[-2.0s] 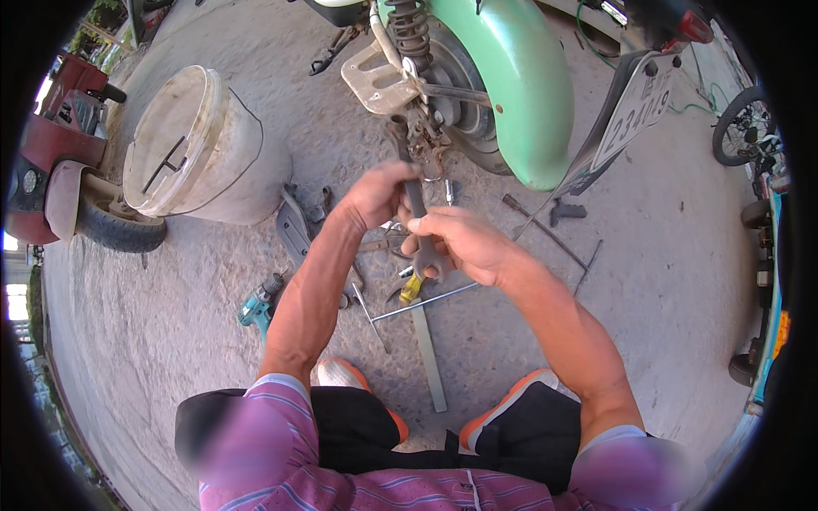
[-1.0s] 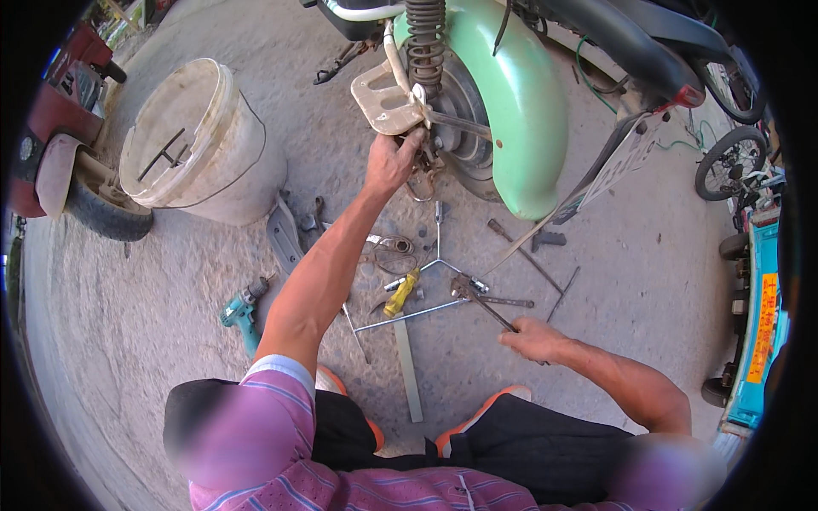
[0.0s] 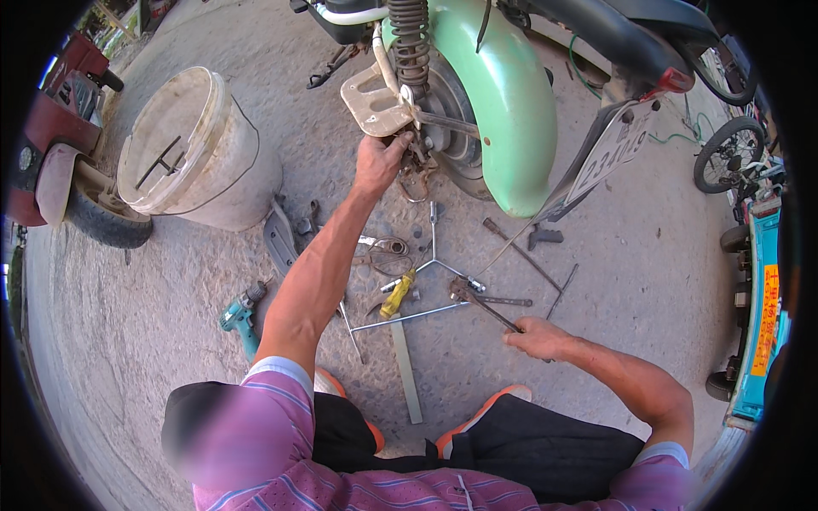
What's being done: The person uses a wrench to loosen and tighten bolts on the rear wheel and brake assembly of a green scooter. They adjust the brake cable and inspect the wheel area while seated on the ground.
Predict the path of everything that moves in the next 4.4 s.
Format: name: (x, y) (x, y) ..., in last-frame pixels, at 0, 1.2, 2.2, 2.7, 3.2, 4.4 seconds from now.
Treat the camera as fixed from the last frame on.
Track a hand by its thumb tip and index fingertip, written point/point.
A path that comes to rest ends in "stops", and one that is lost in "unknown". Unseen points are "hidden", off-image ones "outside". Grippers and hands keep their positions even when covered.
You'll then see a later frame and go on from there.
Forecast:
long dark metal wrench: (496, 316) (402, 220) (404, 191) (412, 206) stops
left hand: (408, 131)/(409, 119) (358, 144)/(377, 150) (394, 141)/(390, 127) (380, 155)/(383, 148) (391, 155)/(384, 143) (387, 149)/(388, 143)
right hand: (505, 339)/(515, 342) (402, 248)/(396, 253) (398, 222)/(411, 214) (404, 228)/(409, 232) (405, 234)/(409, 226) (399, 230)/(396, 229)

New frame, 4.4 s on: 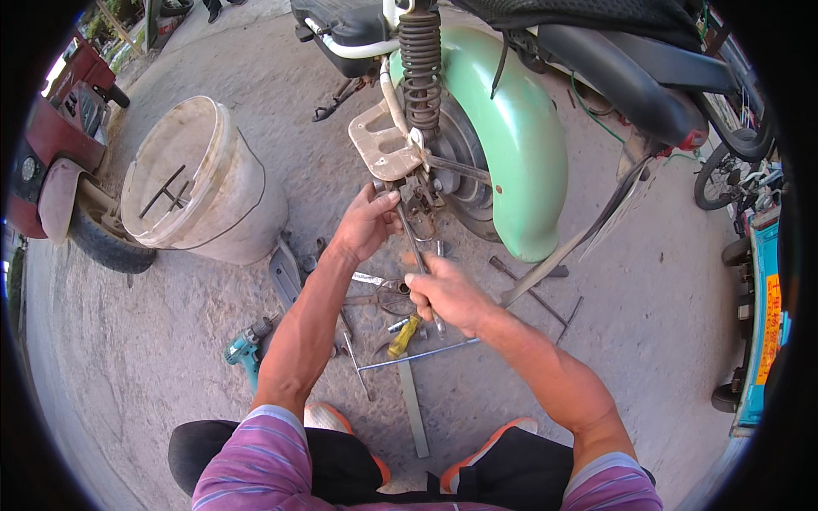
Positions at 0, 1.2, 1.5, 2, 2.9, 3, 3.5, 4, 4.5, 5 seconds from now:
long dark metal wrench: (415, 252) (420, 235) (433, 218) (421, 249) (424, 284) (428, 287) (432, 301) (513, 358) (523, 371) (529, 376)
left hand: (395, 191)/(396, 183) (408, 195)/(398, 170) (397, 181)/(401, 171) (407, 195)/(390, 170) (371, 216)/(384, 203) (377, 219)/(387, 205) (419, 229)/(417, 234) (416, 181)/(412, 165) (415, 173)/(412, 161) (419, 171)/(417, 163)
right hand: (409, 275)/(405, 273) (421, 268)/(432, 258) (436, 246)/(437, 262) (425, 290)/(422, 272) (409, 291)/(390, 293) (417, 296)/(400, 303) (440, 288)/(421, 302) (502, 372)/(505, 376) (517, 388)/(517, 379) (521, 390)/(524, 382)

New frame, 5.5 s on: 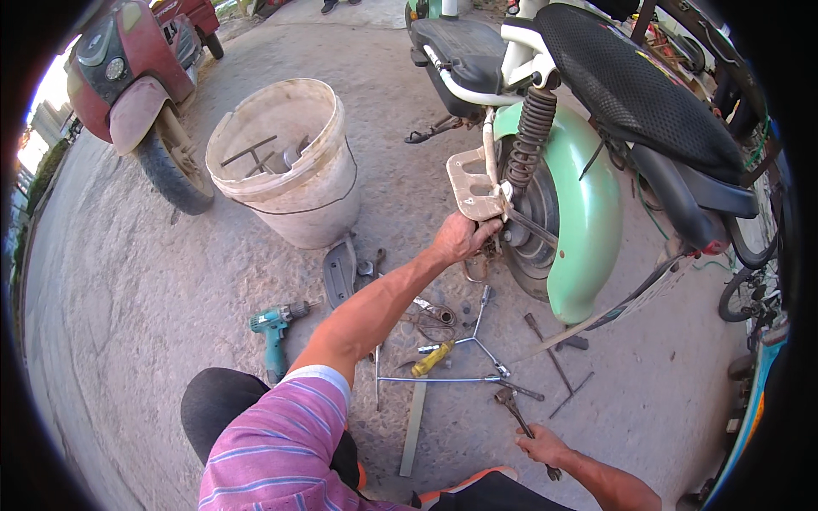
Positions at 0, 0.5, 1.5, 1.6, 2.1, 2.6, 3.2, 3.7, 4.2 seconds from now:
long dark metal wrench: (527, 431) (528, 430) (526, 429) (527, 430) (525, 431) (526, 432) (488, 412) (420, 250) (429, 245)
left hand: (495, 221)/(495, 209) (492, 223)/(494, 211) (490, 222)/(491, 210) (490, 221)/(490, 208) (489, 221)/(487, 207) (491, 219)/(491, 207) (462, 406)/(471, 387) (415, 258)/(403, 274) (432, 243)/(418, 258)
right hand: (516, 442)/(519, 436) (518, 442)/(521, 436) (517, 443)/(520, 435) (517, 443)/(520, 435) (515, 443)/(518, 434) (516, 445)/(519, 435) (474, 414)/(474, 420) (511, 386)/(502, 393) (520, 396)/(511, 398)

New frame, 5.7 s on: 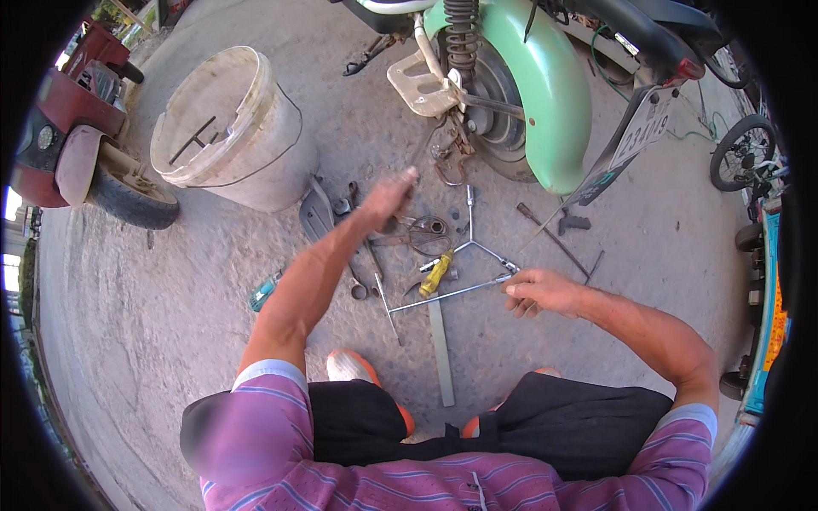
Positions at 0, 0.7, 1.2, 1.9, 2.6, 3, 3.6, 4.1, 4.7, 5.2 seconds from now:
long dark metal wrench: (413, 169) (440, 190) (407, 170) (392, 144) (388, 143) (396, 154) (433, 199) (464, 245) (460, 198) (446, 190)
left hand: (416, 170)/(415, 197) (436, 187)/(447, 220) (403, 171)/(403, 201) (394, 144)/(382, 166) (391, 142)/(382, 164) (397, 155)/(391, 185) (430, 191)/(438, 228) (459, 251)/(449, 229) (463, 194)/(470, 197) (443, 152)/(451, 160)
right hand: (509, 290)/(504, 293) (531, 291)/(525, 299) (534, 293)/(529, 301) (540, 302)/(534, 307) (544, 306)/(538, 310) (538, 305)/(533, 310) (501, 300)/(497, 301) (476, 268)/(480, 266) (472, 245)/(478, 244) (477, 265)/(481, 251)

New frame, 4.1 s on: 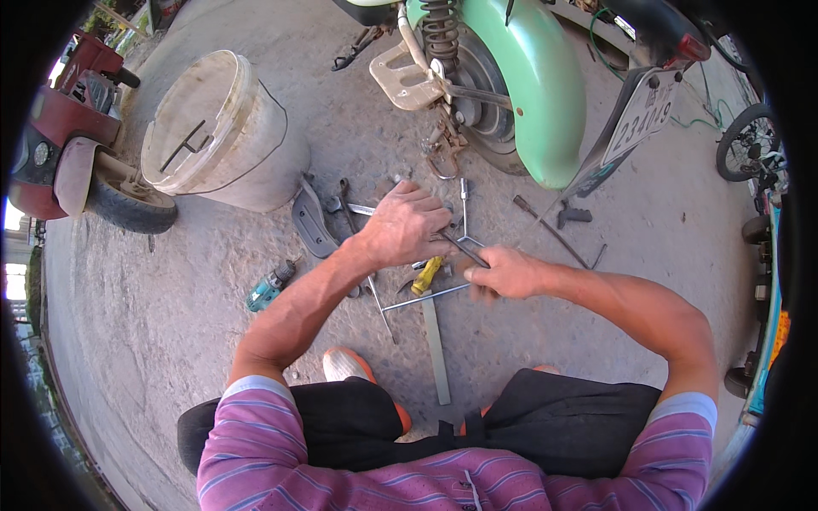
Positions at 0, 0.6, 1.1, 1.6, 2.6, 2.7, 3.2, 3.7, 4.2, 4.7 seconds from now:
long dark metal wrench: (454, 243) (450, 194) (436, 185) (433, 172) (426, 177) (430, 173) (437, 183) (429, 174) stops
left hand: (449, 250)/(438, 227) (452, 190)/(461, 192) (432, 146)/(441, 154) (437, 148)/(428, 149) (432, 156)/(425, 157) (436, 154)/(430, 156) (446, 154)/(447, 159) (436, 155)/(431, 159) (434, 138)/(433, 145) (441, 164)/(434, 163)
right hand: (467, 267)/(471, 264) (463, 243)/(470, 241) (469, 263)/(474, 248) (501, 293)/(498, 297) (513, 297)/(510, 300) stops

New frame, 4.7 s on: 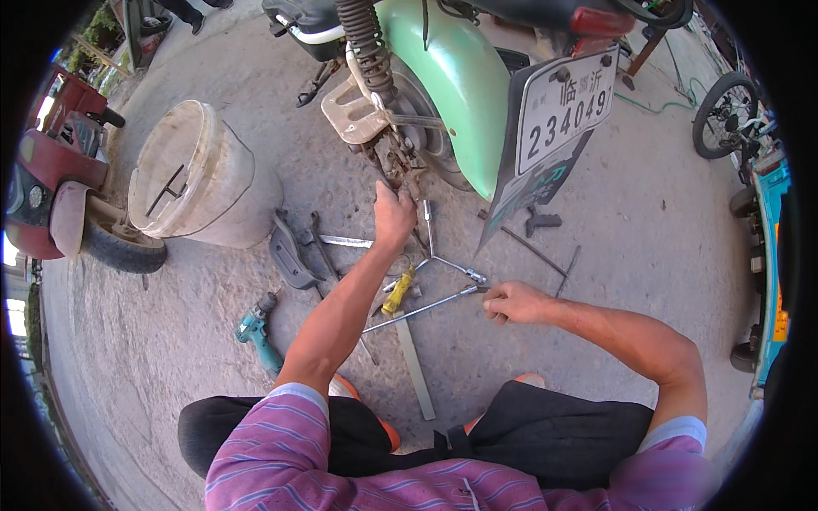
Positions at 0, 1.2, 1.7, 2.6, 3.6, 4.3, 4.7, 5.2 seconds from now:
long dark metal wrench: (395, 199) (390, 203) (389, 207) (381, 207) (408, 213) (507, 295) stops
left hand: (401, 189)/(395, 188) (398, 186)/(393, 190) (397, 177)/(397, 179) (388, 162)/(387, 168) (414, 192)/(421, 198) (377, 137)/(377, 130) (370, 131)/(375, 130) (356, 142)/(362, 146)
right hand: (486, 306)/(486, 308) (478, 298)/(479, 308) (478, 296)/(477, 303) (483, 299)/(485, 309) (490, 292)/(485, 305) (499, 312)/(513, 318) (499, 316)/(513, 321) (496, 316)/(507, 326)

